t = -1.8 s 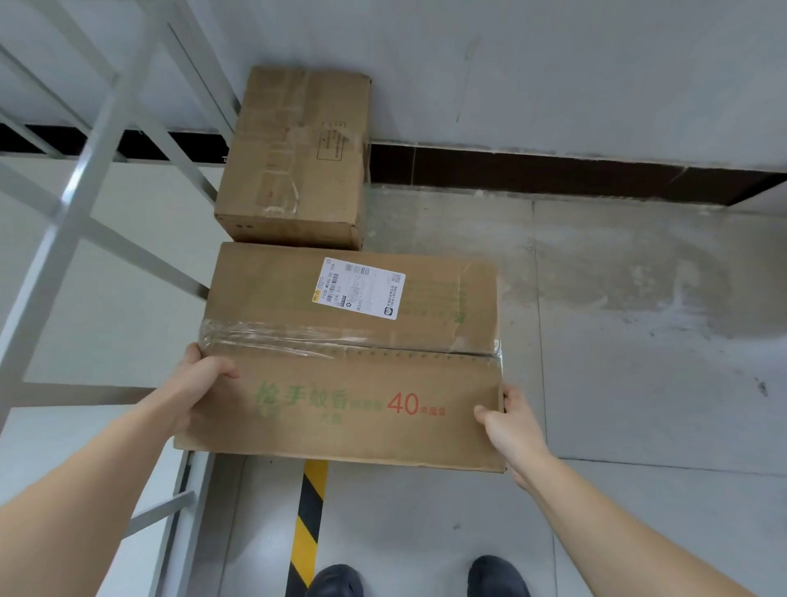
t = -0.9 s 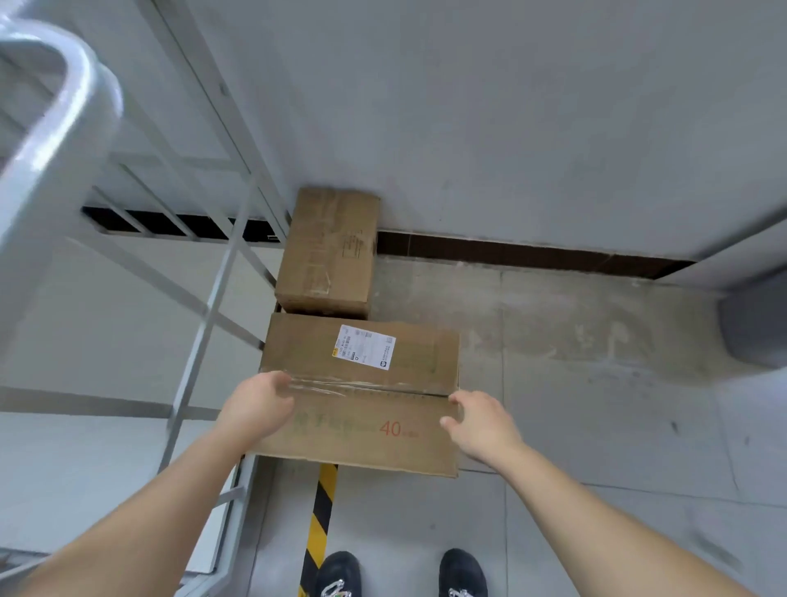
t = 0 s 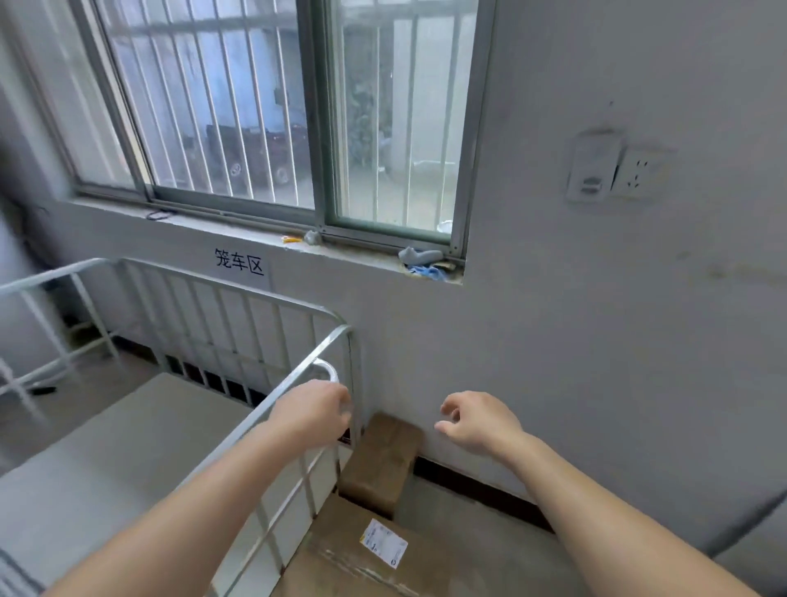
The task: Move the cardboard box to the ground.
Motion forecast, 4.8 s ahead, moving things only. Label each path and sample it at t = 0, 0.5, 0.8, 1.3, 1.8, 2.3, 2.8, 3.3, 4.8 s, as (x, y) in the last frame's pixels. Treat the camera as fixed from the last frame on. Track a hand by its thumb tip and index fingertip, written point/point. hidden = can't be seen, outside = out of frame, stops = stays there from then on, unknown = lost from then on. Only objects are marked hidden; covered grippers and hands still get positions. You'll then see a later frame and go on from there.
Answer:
left hand: (347, 406)/(347, 404) (29, 582)/(52, 550) unknown
right hand: (435, 419)/(441, 409) (290, 507)/(301, 479) outside unknown

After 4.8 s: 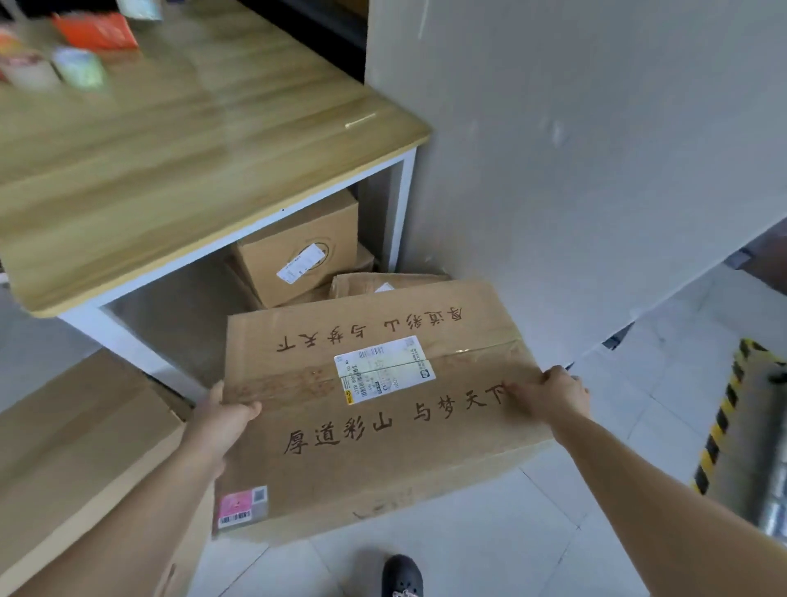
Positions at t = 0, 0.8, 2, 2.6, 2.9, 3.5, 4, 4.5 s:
large cardboard box with black calligraphy: (379, 400) (681, 438) hidden hidden hidden hidden hidden hidden
left hand: (261, 398)/(247, 382) (569, 293)/(550, 279) unknown
right hand: (510, 378)/(542, 380) outside unknown

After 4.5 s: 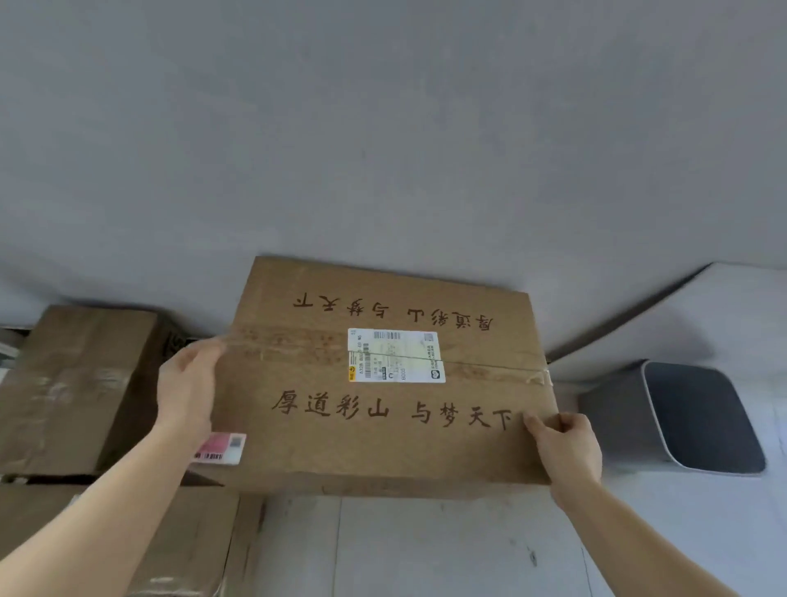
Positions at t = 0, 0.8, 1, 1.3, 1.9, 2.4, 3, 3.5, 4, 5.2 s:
large cardboard box with black calligraphy: (387, 375) (381, 389) (381, 407) (382, 410) (362, 403) (365, 400) (353, 415) stops
left hand: (223, 338)/(231, 335) (248, 366)/(246, 365) (253, 378)/(245, 377) (266, 381)/(261, 381) (272, 398)/(257, 382) (270, 408)/(251, 376) (247, 429)/(258, 402) unknown
right hand: (528, 410)/(553, 415) (504, 420)/(527, 420) (502, 443)/(526, 442) (497, 443)/(518, 443) (464, 437)/(487, 428) (462, 444)/(488, 432) (491, 438)/(461, 418) outside unknown

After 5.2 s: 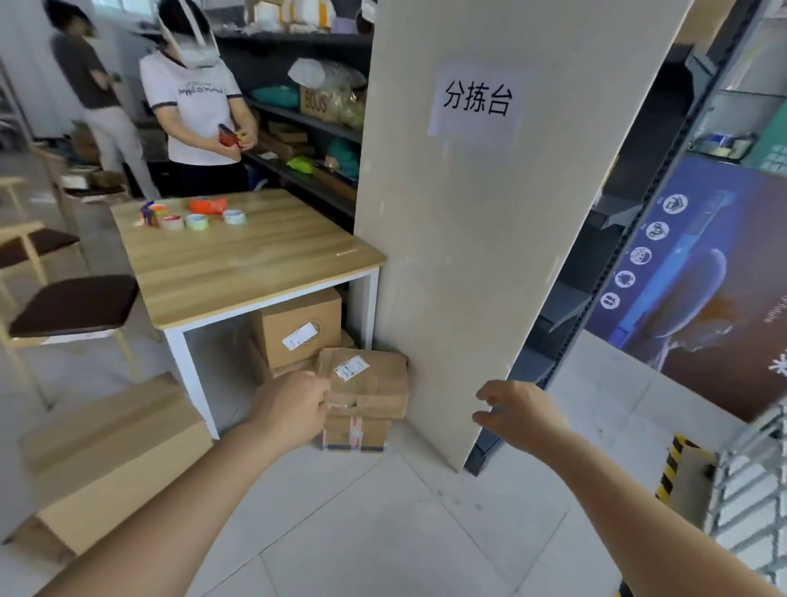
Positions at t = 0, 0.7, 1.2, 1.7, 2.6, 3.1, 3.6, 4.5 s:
crumpled cardboard box with slanted label: (363, 382) (363, 382) (363, 382) (362, 379) (413, 344) (500, 380) (733, 558) hidden
left hand: (328, 392)/(319, 402) (320, 328)/(317, 335) (338, 341)/(336, 345) (332, 383)/(318, 374) (378, 336)/(367, 322) (463, 348)/(460, 340) (647, 461)/(649, 435) outside
right hand: (473, 412)/(475, 395) (406, 329)/(408, 327) (401, 338)/(402, 340) (395, 382)/(405, 384) (447, 351)/(459, 364) (543, 417)/(557, 439) outside unknown

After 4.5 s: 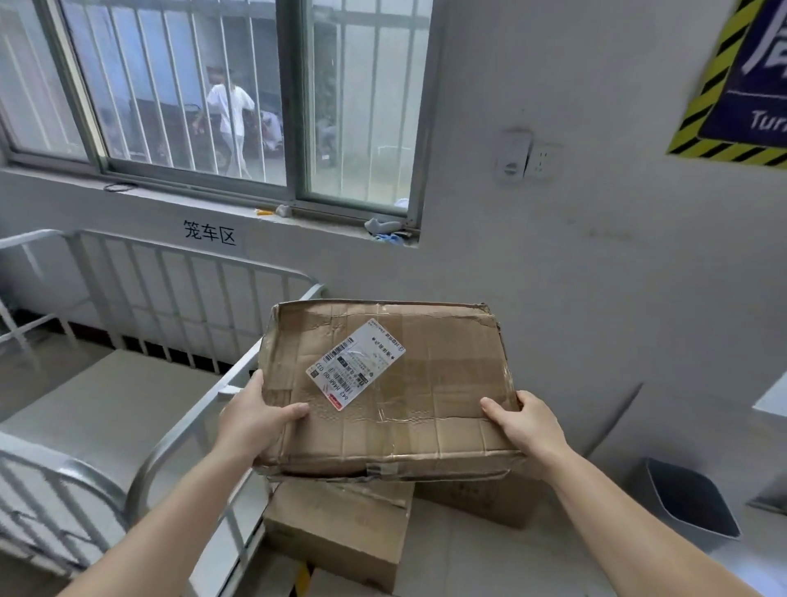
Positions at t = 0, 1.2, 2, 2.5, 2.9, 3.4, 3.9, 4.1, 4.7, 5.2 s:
crumpled cardboard box with slanted label: (387, 388) (399, 341) (374, 397) (371, 410) stops
left hand: (311, 405)/(279, 378) (355, 321)/(337, 312) (345, 367)/(331, 362) (340, 383)/(338, 374) (342, 377)/(337, 367) (344, 378)/(333, 367) (350, 366)/(347, 357) (352, 357)/(349, 349) (364, 317)/(362, 316) (315, 374)/(296, 370)
right hand: (482, 395)/(497, 400) (445, 334)/(462, 338) (412, 384)/(421, 386) (406, 399)/(416, 400) (406, 396)/(418, 395) (406, 394)/(419, 393) (407, 379)/(414, 372) (407, 367)/(413, 364) (406, 322)/(405, 317) (360, 338)/(346, 329)

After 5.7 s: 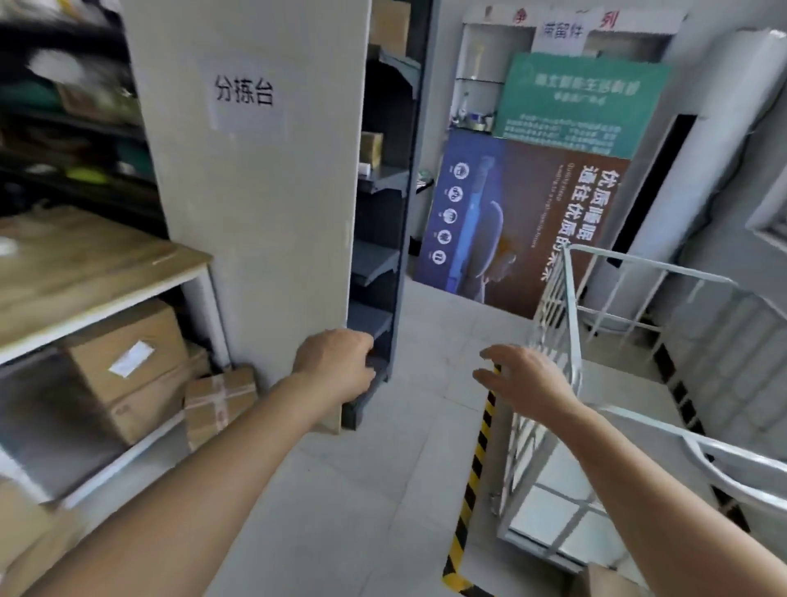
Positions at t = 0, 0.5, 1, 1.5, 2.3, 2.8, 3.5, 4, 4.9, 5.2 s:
plain taped cardboard box: (17, 523) (17, 523) (17, 523) (17, 523) (17, 523) outside outside outside hidden hidden
left hand: (372, 362)/(368, 346) (145, 347)/(136, 348) (136, 325)/(125, 328) (36, 346)/(32, 351) outside outside outside outside unknown
right hand: (474, 368)/(480, 352) (278, 323)/(289, 312) (234, 301)/(241, 296) (138, 305)/(137, 311) outside outside outside outside unknown

